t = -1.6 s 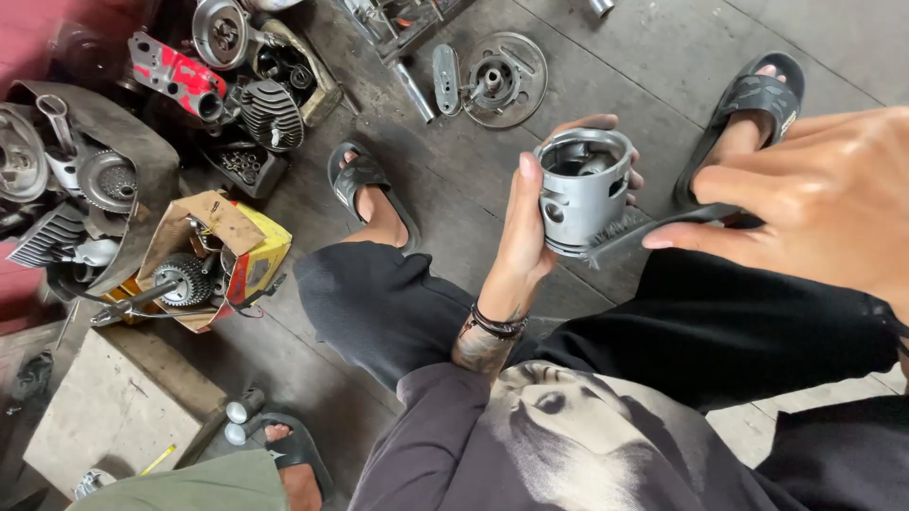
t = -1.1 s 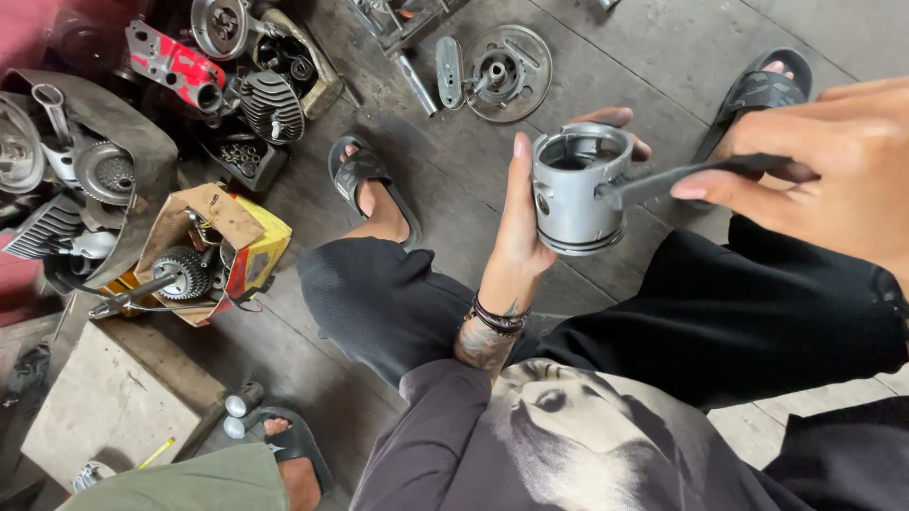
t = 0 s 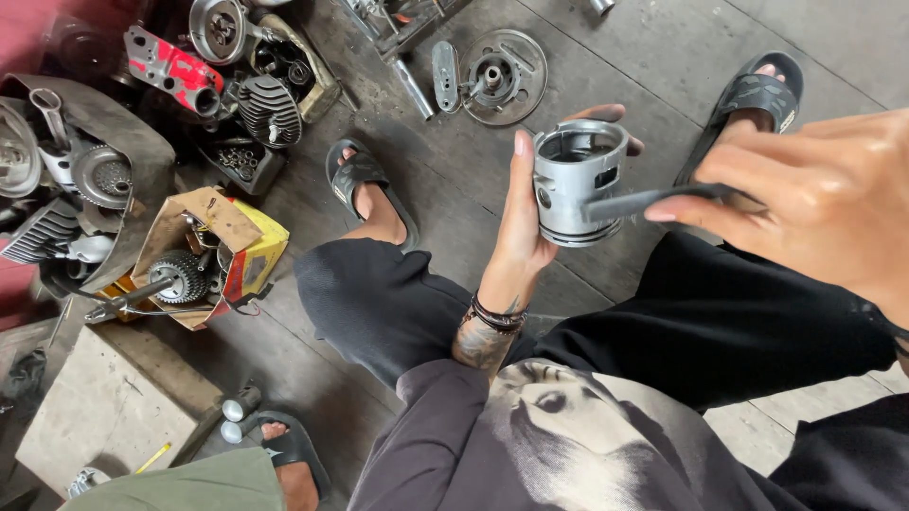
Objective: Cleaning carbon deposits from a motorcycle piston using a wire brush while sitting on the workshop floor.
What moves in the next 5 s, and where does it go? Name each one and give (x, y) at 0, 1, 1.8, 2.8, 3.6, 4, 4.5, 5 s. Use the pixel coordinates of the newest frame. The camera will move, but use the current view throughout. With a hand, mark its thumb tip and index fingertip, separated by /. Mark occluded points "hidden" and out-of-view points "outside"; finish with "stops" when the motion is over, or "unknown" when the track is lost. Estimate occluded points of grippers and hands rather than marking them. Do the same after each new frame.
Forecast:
silver metal piston: (579, 183) (589, 189) (572, 201) (571, 197) (574, 199) (567, 190) (566, 189) (570, 197)
dark-handled wire brush: (724, 193) (775, 129) (819, 148) (749, 187) (747, 164) (721, 194) (708, 203) (825, 110)
left hand: (523, 130)/(617, 111) (538, 135)/(623, 119) (524, 127)/(635, 129) (519, 124)/(629, 116) (519, 126)/(628, 119) (510, 139)/(602, 107) (511, 136)/(602, 110) (507, 128)/(614, 117)
right hand: (663, 191)/(731, 194) (704, 141)/(776, 137) (746, 131)/(780, 173) (692, 199)/(711, 187) (690, 175)/(727, 173) (667, 199)/(709, 196) (649, 205)/(685, 200) (736, 130)/(755, 158)

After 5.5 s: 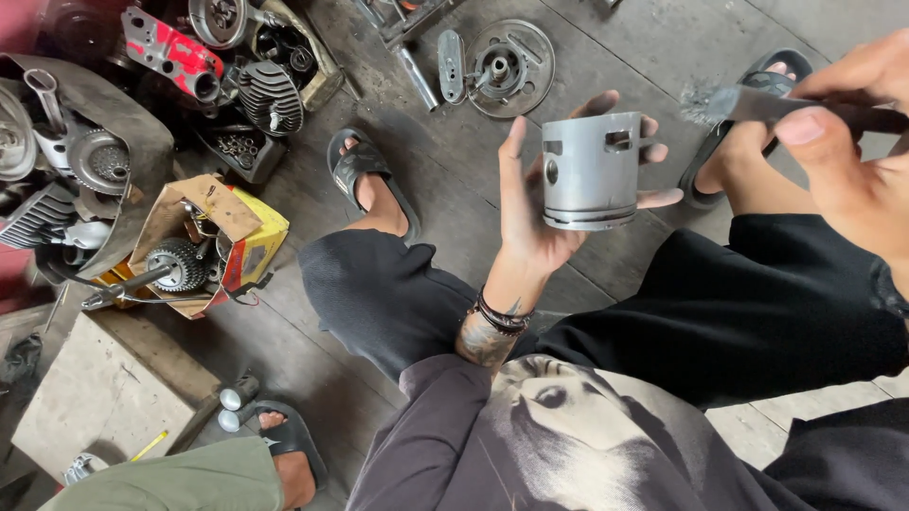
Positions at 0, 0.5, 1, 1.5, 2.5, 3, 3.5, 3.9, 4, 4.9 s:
dark-handled wire brush: (845, 114) (862, 83) (766, 107) (763, 101) (785, 81) (768, 135) (758, 147) (752, 137) (735, 167) (811, 70)
left hand: (522, 120)/(613, 93) (553, 159)/(617, 94) (569, 182)/(582, 104) (573, 182)/(594, 103) (576, 191)/(555, 108) (574, 199)/(565, 112) (573, 199)/(564, 116) (577, 200)/(565, 118) (579, 199)/(569, 116) (548, 180)/(605, 112)
right hand: (782, 110)/(807, 84) (854, 90)/(841, 71) (693, 128)/(762, 131) (693, 125)/(755, 121) (718, 107)/(780, 87) (697, 152)/(770, 145) (679, 167)/(762, 156) (670, 154)/(742, 157) (653, 175)/(732, 176) (772, 89)/(799, 66)

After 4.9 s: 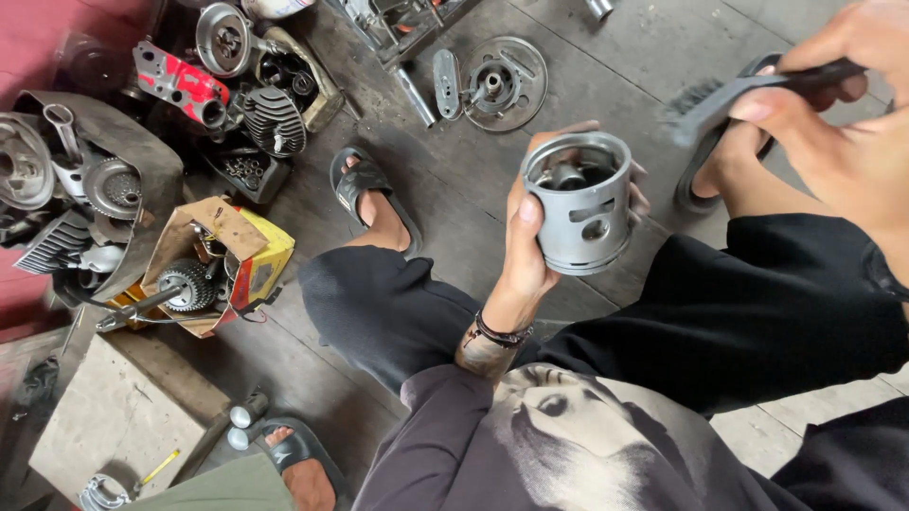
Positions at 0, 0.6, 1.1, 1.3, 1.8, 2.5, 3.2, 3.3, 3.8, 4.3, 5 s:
silver metal piston: (579, 202) (583, 197) (603, 212) (599, 212) (607, 212) (578, 200) (563, 164) (556, 163) (569, 196) (557, 190) (547, 190)
dark-handled wire brush: (795, 78) (748, 141) (792, 98) (753, 183) (734, 190) (720, 211) (810, 138) (822, 139) (723, 177) (737, 179) (740, 190)
left hand: (538, 195)/(593, 126) (544, 191)/(591, 127) (565, 205)/(622, 143) (556, 197)/(627, 144) (571, 201)/(631, 145) (536, 197)/(593, 126) (514, 179)/(541, 96) (499, 171)/(535, 84) (521, 167)/(588, 116) (518, 181)/(554, 115) (522, 201)/(537, 123)
right hand: (759, 98)/(783, 75) (682, 160)/(748, 147) (738, 104)/(789, 95) (690, 208)/(746, 196) (665, 199)/(724, 191) (674, 203)/(663, 184) (763, 132)/(791, 93) (775, 133)/(796, 89) (666, 180)/(663, 161) (670, 177)/(659, 176) (671, 195)/(663, 186)

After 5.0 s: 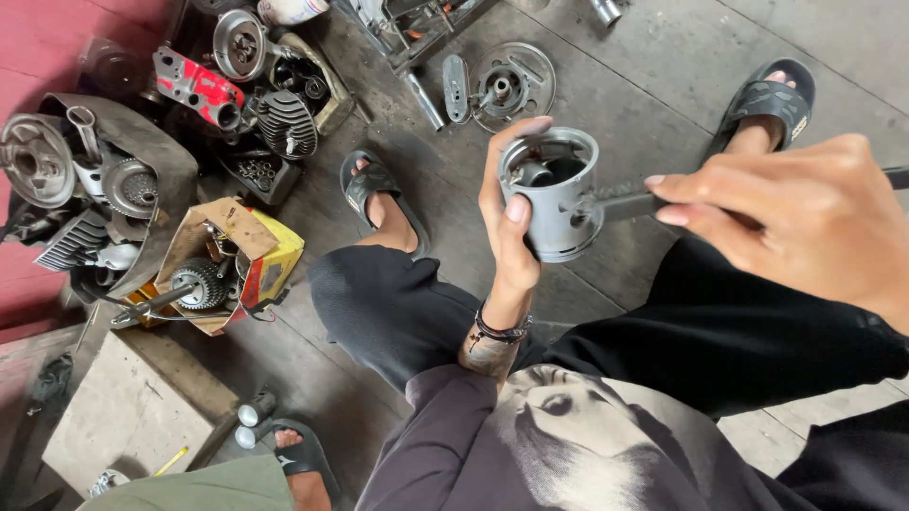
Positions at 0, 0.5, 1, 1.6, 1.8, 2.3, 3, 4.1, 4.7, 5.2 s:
silver metal piston: (552, 193) (551, 189) (566, 195) (573, 189) (580, 194) (573, 196) (567, 199) (640, 193) (575, 184) (569, 175)
dark-handled wire brush: (746, 194) (733, 216) (743, 216) (737, 215) (731, 211) (746, 206) (757, 173) (710, 120) (731, 167) (739, 160)
left hand: (527, 203)/(544, 126) (510, 199)/(536, 118) (518, 204)/(558, 126) (505, 186)/(567, 124) (514, 187)/(578, 126) (487, 185)/(578, 131) (503, 184)/(575, 122) (642, 226)/(620, 102) (525, 155)/(596, 100) (520, 141)/(593, 78)
right hand: (677, 199)/(668, 190) (653, 225)/(636, 219) (665, 221)/(645, 221) (668, 221)/(639, 212) (657, 224)/(638, 213) (655, 217)/(644, 203) (699, 165)/(720, 141) (651, 174)/(656, 126) (662, 164)/(665, 163) (656, 157)/(660, 154)

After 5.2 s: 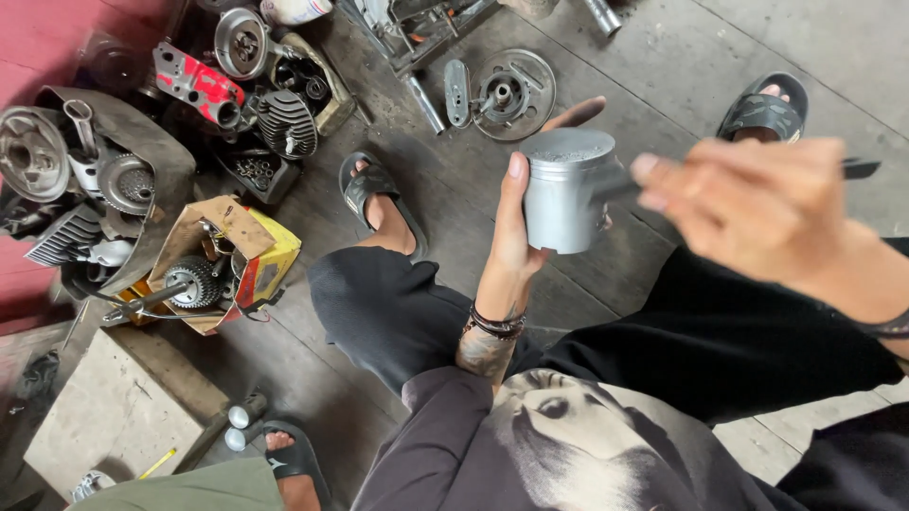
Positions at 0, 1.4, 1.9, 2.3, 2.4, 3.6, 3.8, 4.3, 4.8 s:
silver metal piston: (567, 190) (547, 117) (559, 109) (592, 86) (614, 82) (562, 94) (572, 87) (562, 67) (569, 83)
dark-handled wire brush: (724, 180) (644, 117) (697, 131) (765, 78) (778, 77) (737, 36) (727, 75) (751, 29) (710, 83)
left hand: (522, 155)/(590, 103) (507, 66)/(560, 88) (508, 80)/outside (518, 92)/outside (546, 77)/outside (582, 180)/outside (599, 157)/outside (595, 123)/outside (596, 147)/outside
right hand: (648, 176)/(652, 173) (580, 166)/(620, 149) (610, 161)/(668, 149) (690, 90)/(738, 103) (716, 90)/(737, 106) (684, 59)/(712, 66) (660, 100)/(700, 105) (679, 37)/(728, 50) (646, 101)/(694, 113)

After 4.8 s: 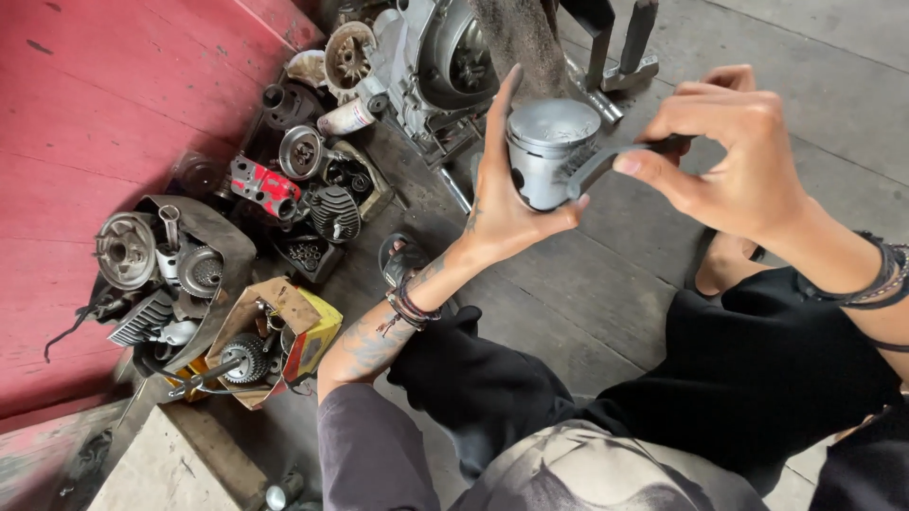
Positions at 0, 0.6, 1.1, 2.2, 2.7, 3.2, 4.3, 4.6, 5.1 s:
silver metal piston: (551, 153) (550, 153) (552, 158) (559, 162) (563, 171) (564, 175) (565, 181) (564, 179) (555, 190)
dark-handled wire brush: (660, 145) (677, 142) (676, 155) (679, 169) (683, 170) (680, 182) (722, 145) (700, 160) (697, 183)
left hand: (581, 200)/(514, 73) (577, 206)/(522, 70) (573, 217)/(528, 72) (587, 228)/(532, 81) (575, 232)/(547, 85) (579, 242)/(549, 89) (579, 239)/(554, 87) (574, 236)/(552, 87) (554, 239)/(557, 89)
right hand: (614, 161)/(653, 167) (622, 162)/(662, 167) (620, 170)/(666, 177) (619, 177)/(670, 184) (623, 176)/(676, 182) (621, 191)/(669, 195) (659, 150)/(707, 155) (643, 168)/(691, 172) (646, 194)/(687, 193)

